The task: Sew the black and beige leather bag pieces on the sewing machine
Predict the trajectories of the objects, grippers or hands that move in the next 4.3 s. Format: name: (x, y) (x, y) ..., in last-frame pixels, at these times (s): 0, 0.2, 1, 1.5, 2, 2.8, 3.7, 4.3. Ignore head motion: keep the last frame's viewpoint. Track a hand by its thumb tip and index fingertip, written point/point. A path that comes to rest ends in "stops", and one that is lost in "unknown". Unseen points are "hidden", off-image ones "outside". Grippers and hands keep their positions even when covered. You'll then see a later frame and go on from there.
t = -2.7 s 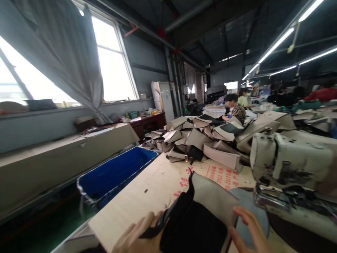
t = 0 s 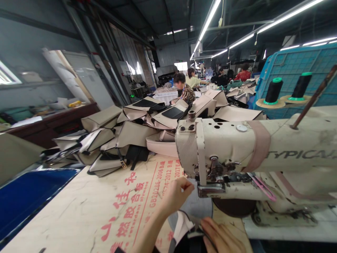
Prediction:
black and beige leather bag with buckle strap: hidden (189, 239) outside outside (189, 248) (186, 250) outside outside
left hand: (192, 186)/(193, 192) (195, 190)/(197, 193) outside (184, 232)/(194, 220) (184, 218)/(188, 216) (182, 216)/(192, 213) (185, 220)/(193, 215) (167, 239)/(194, 215)

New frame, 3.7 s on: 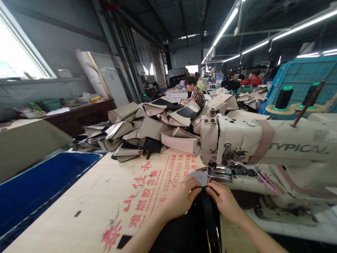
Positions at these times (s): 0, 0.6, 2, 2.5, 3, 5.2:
black and beige leather bag with buckle strap: (191, 226) (191, 221) hidden (180, 184) (170, 192) (169, 187)
left hand: (198, 191)/(204, 190) (183, 204)/(204, 191) unknown

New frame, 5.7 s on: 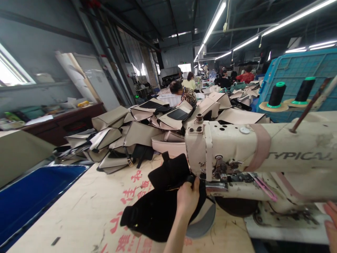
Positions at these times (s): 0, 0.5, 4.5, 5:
black and beige leather bag with buckle strap: (161, 205) (161, 209) (140, 190) (143, 186)
left hand: (196, 180)/(196, 190) (197, 181)/(197, 189) (172, 178)/(170, 189) (175, 172)/(175, 178)

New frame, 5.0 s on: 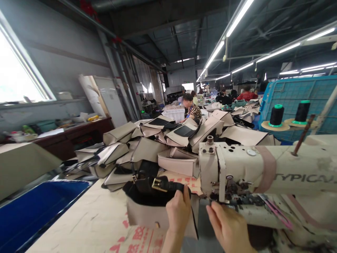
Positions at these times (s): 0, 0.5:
black and beige leather bag with buckle strap: (155, 204) (133, 240)
left hand: (186, 190)/(185, 197) (168, 231)/(169, 232)
right hand: (210, 214)/(209, 208) (189, 235)/(183, 235)

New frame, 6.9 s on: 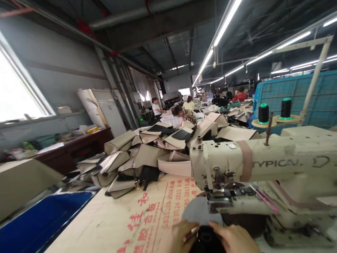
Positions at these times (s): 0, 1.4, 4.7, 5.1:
black and beige leather bag with buckle strap: (205, 242) (215, 252) (164, 233) (163, 230)
left hand: (199, 236)/(203, 227) (201, 221)/(212, 219) (216, 201)/(203, 206) (211, 197)/(205, 206)

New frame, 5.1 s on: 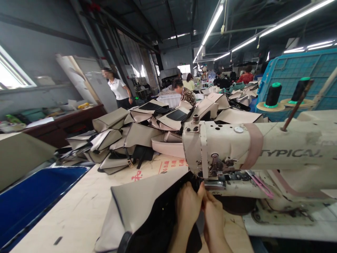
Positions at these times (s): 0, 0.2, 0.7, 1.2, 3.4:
pink thread snips: (261, 185) (261, 185) (261, 185) (261, 185) (255, 179)
right hand: (206, 187)/(200, 192) (205, 187)/(200, 192) (207, 185)/(202, 190) (202, 186)/(199, 194) (251, 191)/(252, 189)

